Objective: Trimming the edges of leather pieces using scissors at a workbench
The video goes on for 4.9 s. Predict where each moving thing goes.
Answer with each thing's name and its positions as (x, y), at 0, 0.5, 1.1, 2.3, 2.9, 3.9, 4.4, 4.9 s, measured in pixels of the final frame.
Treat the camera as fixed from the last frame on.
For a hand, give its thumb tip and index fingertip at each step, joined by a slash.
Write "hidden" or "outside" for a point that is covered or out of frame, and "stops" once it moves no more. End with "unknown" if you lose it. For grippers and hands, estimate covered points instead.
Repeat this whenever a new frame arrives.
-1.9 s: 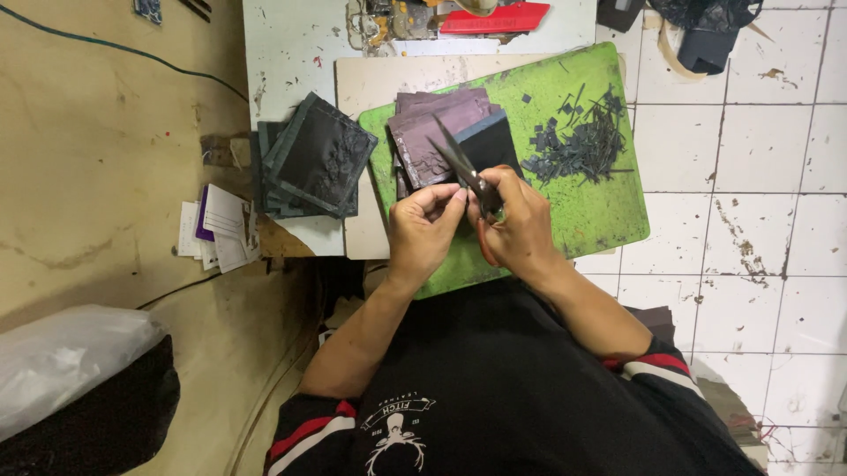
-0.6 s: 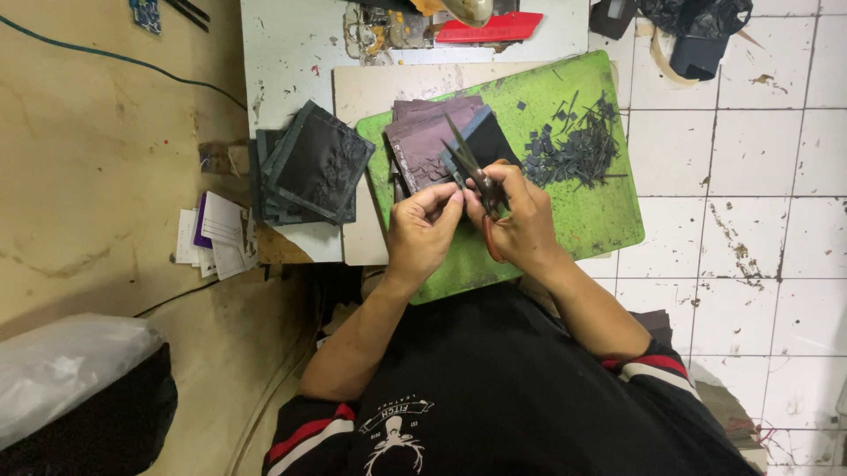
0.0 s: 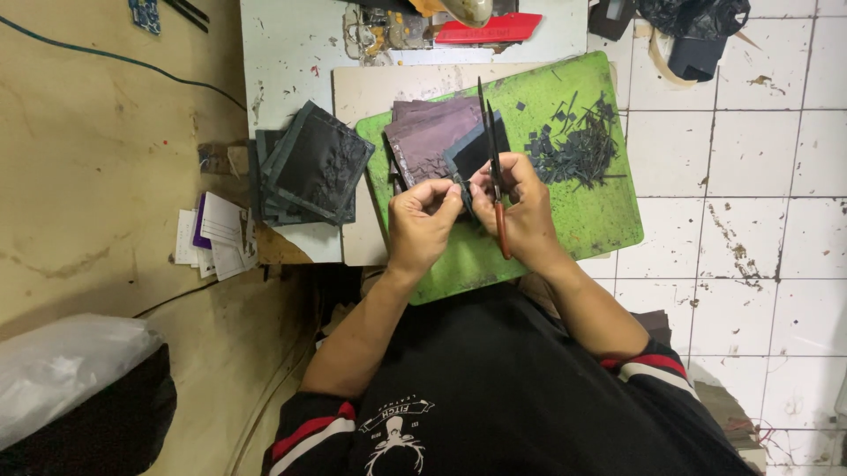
large scissors with red-brown handles: (498, 182) (485, 183) (483, 181) (452, 168) (471, 168) (483, 252) (473, 252) (472, 248)
left hand: (457, 192)/(463, 185) (456, 193)/(462, 179) (454, 185)/(462, 183) (444, 183)/(447, 172) (441, 176)/(447, 169) (406, 154)/(415, 159) stops
right hand: (474, 185)/(484, 168) (464, 187)/(479, 173) (469, 183)/(477, 172) (452, 187)/(455, 165) (451, 180)/(459, 162) (516, 253)/(470, 276) (504, 251)/(460, 276) (501, 249)/(461, 271)

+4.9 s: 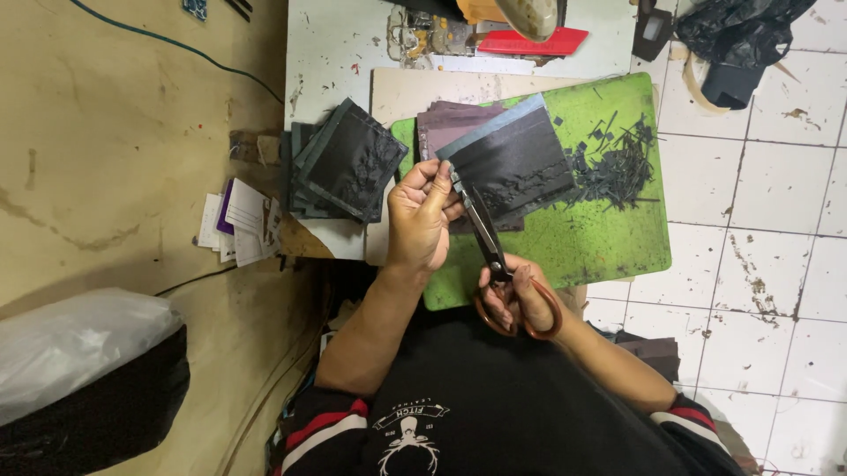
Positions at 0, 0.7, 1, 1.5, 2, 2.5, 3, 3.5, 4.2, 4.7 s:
large scissors with red-brown handles: (495, 260) (505, 259) (506, 258) (514, 257) (513, 256) (514, 259) stops
right hand: (525, 265)/(481, 282) (536, 266)/(491, 281) (540, 260)/(490, 280) (540, 259)/(498, 283) (530, 260)/(500, 286) (553, 257)/(501, 286) (542, 256)/(494, 286) (550, 261)/(499, 286) stops

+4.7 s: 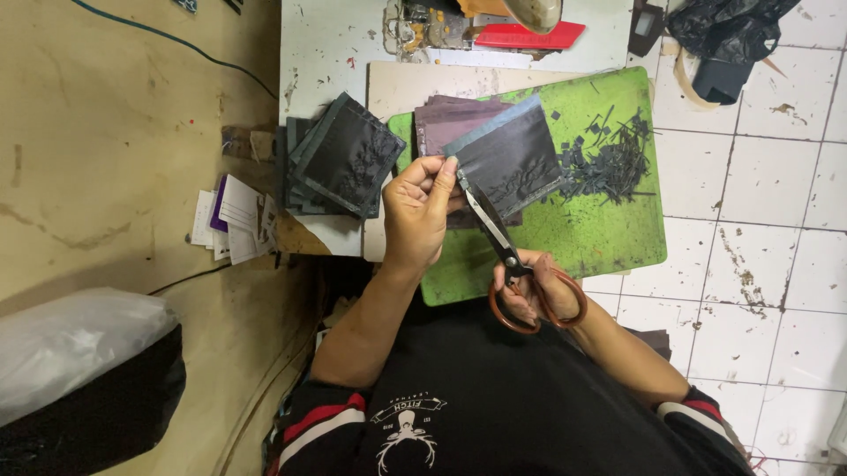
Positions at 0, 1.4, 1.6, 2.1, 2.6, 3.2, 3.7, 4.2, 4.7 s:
large scissors with red-brown handles: (510, 258) (510, 251) (509, 249) (504, 244) (512, 244) (508, 246) (507, 244) (510, 240) (548, 229)
black leather piece with blue-grey edges: (506, 159) (515, 152) (520, 156) (523, 158) (525, 162) (527, 165) (530, 170) (532, 169) (526, 174)
left hand: (448, 161)/(456, 168) (447, 159)/(453, 164) (452, 161)/(458, 164) (456, 164)/(462, 171) (458, 171)/(464, 179) (465, 168)/(471, 175) (465, 175)/(474, 181) (471, 173)/(479, 179) (480, 171)/(487, 175)
right hand: (547, 253)/(493, 283) (544, 252)/(492, 277) (545, 246)/(489, 273) (535, 243)/(486, 263) (534, 244)/(492, 270) (527, 246)/(494, 273) (532, 240)/(490, 268) (532, 236)/(497, 267) (576, 220)/(527, 246)

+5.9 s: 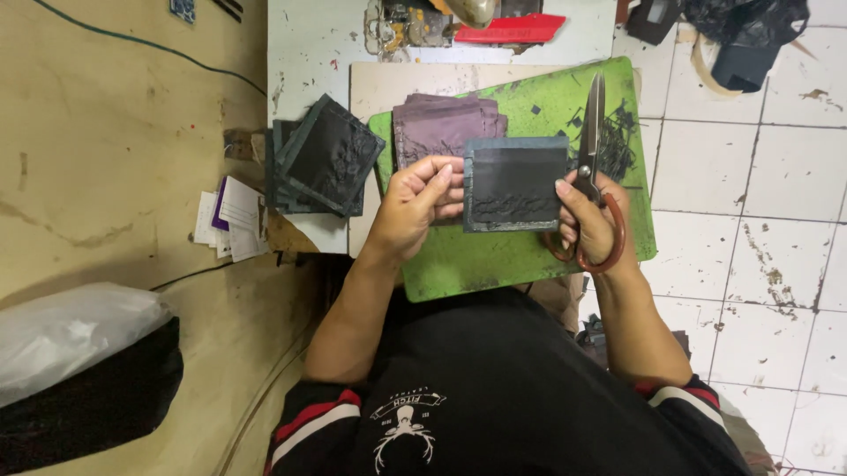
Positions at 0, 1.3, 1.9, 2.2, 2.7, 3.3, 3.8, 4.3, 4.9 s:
large scissors with red-brown handles: (586, 176) (592, 163) (589, 163) (586, 162) (574, 167) (566, 171) (576, 176) (604, 190) (590, 233)
black leather piece with blue-grey edges: (516, 184) (518, 173) (517, 171) (514, 172) (329, 149) (330, 156) (334, 154) (332, 164) (332, 164)
left hand: (446, 171)/(461, 168) (477, 184)/(475, 173) (474, 180)/(467, 151) (468, 178)/(464, 159) (322, 184)/(288, 164) (357, 205)/(349, 192) (360, 197)/(360, 194) (362, 204)/(360, 203) (563, 195)/(551, 185)
right hand: (562, 181)/(564, 182) (564, 171)/(567, 176) (561, 172)/(565, 176) (558, 172)/(561, 176) (550, 171)/(544, 176) (542, 178)/(538, 180) (550, 184)/(548, 187) (579, 193)/(575, 196) (580, 235)/(566, 241)

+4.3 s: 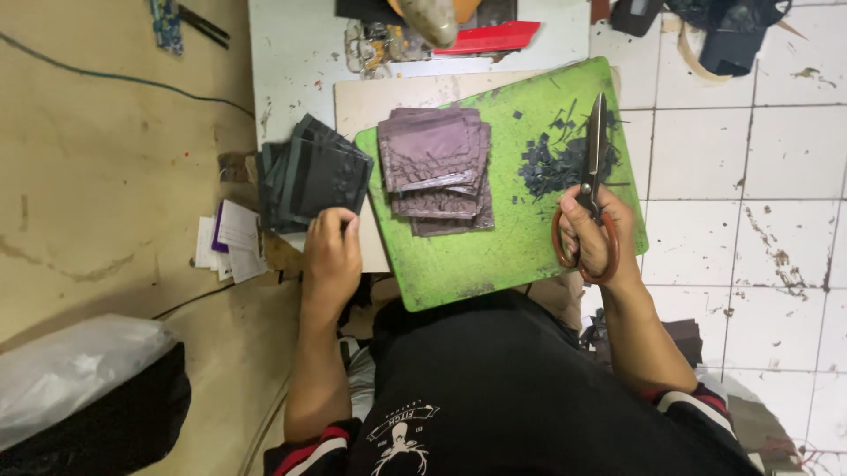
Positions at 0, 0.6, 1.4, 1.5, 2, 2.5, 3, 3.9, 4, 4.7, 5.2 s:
large scissors with red-brown handles: (589, 190) (580, 233) (568, 223) (560, 216) (543, 188) (531, 148) (534, 143) (467, 214) (455, 211) (460, 209) (448, 216)
mauve-brown leather piece: (426, 152) (426, 152) (426, 149) (424, 147) (427, 155) (466, 186) (471, 182) (446, 183) (446, 182) (447, 180) (452, 176)
left hand: (353, 221)/(351, 221) (549, 198)/(537, 189) (445, 152)/(373, 121) (444, 159)/(374, 128) (399, 152)/(360, 119) (399, 186)/(402, 170) (424, 218)/(423, 198) (421, 215)/(424, 209) (422, 221)/(426, 214) (430, 222)/(434, 221) (424, 218)/(432, 222)
right hand: (565, 196)/(562, 198) (569, 237)/(558, 242) (563, 228)/(544, 235) (551, 224)/(537, 229) (526, 194)/(521, 194) (498, 171)/(512, 153) (502, 162)/(516, 145) (434, 225)/(446, 200) (430, 231)/(438, 207) (445, 224)/(443, 204) (434, 225)/(442, 207)

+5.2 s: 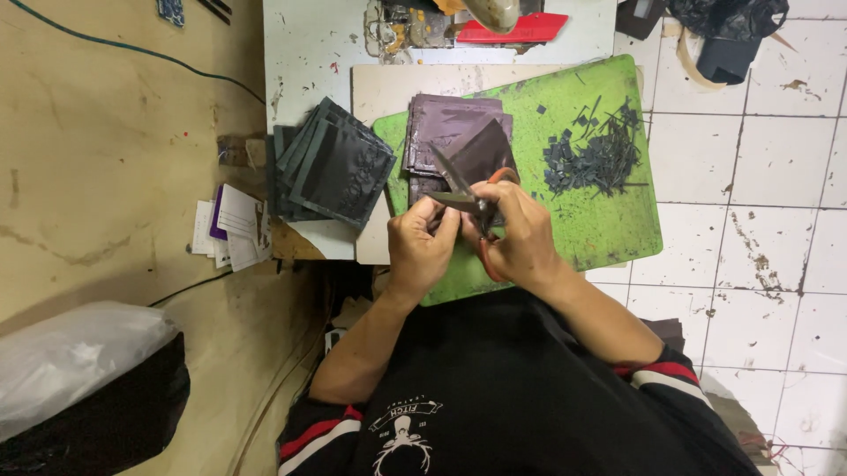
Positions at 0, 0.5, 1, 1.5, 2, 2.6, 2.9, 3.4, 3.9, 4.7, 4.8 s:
large scissors with red-brown handles: (478, 206) (491, 195) (487, 189) (488, 180) (495, 176) (496, 179) (496, 179) (483, 189) (506, 174) (515, 172) (514, 172)
left hand: (449, 207)/(457, 212) (455, 199)/(462, 205) (451, 198)/(458, 187) (458, 194)/(460, 179) stops
right hand: (461, 215)/(473, 196) (475, 199)/(478, 183) (463, 197)/(478, 178) (472, 186)/(488, 170) (466, 185)/(477, 172) (475, 186)/(480, 174) (473, 193)/(480, 175) (469, 193)/(482, 178) (478, 186)/(489, 171) (482, 184)/(497, 170) (481, 182)/(496, 167)

